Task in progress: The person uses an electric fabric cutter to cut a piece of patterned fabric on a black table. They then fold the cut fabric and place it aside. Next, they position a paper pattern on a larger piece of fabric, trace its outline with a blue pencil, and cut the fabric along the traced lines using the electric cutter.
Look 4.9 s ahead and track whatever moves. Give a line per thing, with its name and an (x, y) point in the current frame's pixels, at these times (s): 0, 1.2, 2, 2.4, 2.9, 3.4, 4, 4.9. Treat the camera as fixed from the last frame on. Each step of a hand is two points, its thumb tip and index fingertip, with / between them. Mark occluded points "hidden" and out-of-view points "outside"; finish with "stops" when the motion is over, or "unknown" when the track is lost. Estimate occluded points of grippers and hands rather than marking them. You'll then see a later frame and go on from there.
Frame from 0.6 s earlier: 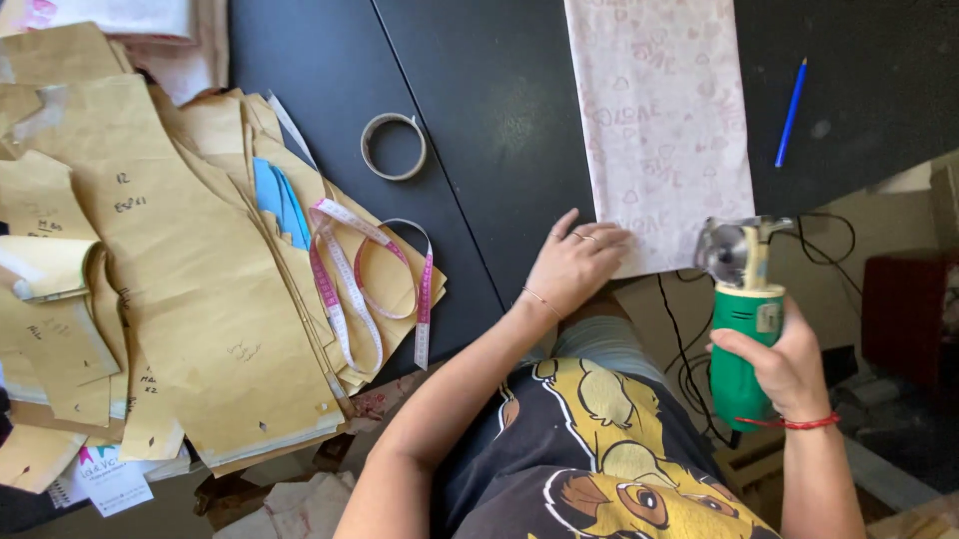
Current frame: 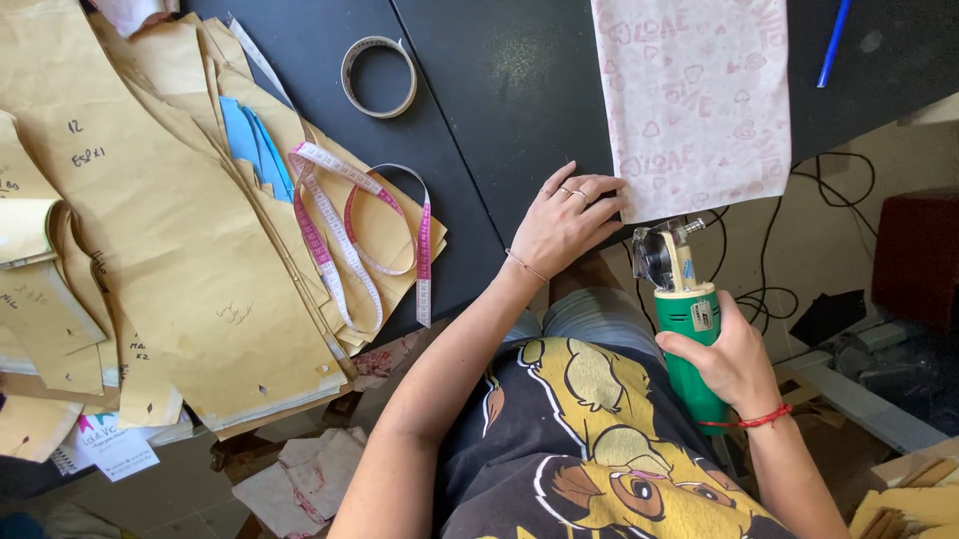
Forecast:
green electric fabric cutter: (686, 322) (670, 233) (672, 247) (691, 303) (666, 257) (661, 197) (646, 89) (603, 62)
pink patterned fabric piece: (695, 102) (695, 102) (695, 102) (683, 60) (684, 62) (681, 47) (684, 21) outside
narrow pink fabric offcut: hidden hidden hidden hidden (614, 187) (608, 169) (603, 140) (586, 52)
left hand: (623, 218)/(622, 201) (617, 207)/(609, 208) (542, 142)/(551, 136) (607, 176)/(596, 154) (603, 195)/(587, 192) (597, 194)/(584, 194) (594, 200)/(580, 198) outside
right hand: (653, 340)/(692, 312) (631, 237)/(677, 211) (632, 258)/(674, 224) (656, 319)/(691, 288) (629, 265)/(675, 244) (617, 199)/(666, 175) (595, 106)/(641, 84) (555, 15)/(624, 52)

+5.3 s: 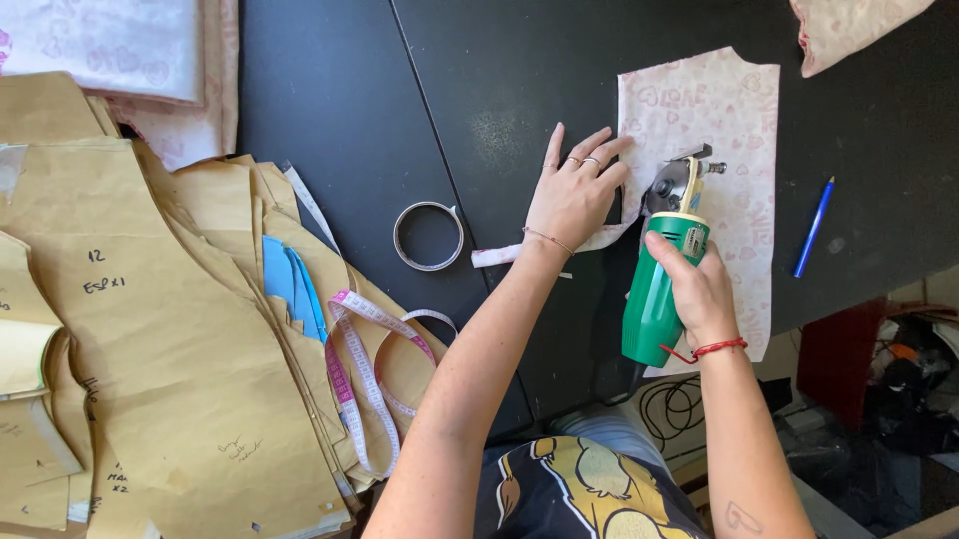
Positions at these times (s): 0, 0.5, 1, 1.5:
green electric fabric cutter: (668, 258) (699, 210) (723, 141) (725, 116)
pink patterned fabric piece: (719, 207) (719, 207) (719, 207) (757, 270)
narrow pink fabric offcut: (611, 232) (611, 232) (611, 232) (642, 167)
left hand: (609, 175)/(620, 179) (610, 175)/(618, 177) (642, 204)/(631, 163) (639, 185)/(643, 182)
right hand: (628, 229)/(662, 242) (654, 190)/(685, 195) (698, 130)/(703, 129) (699, 111)/(708, 103)

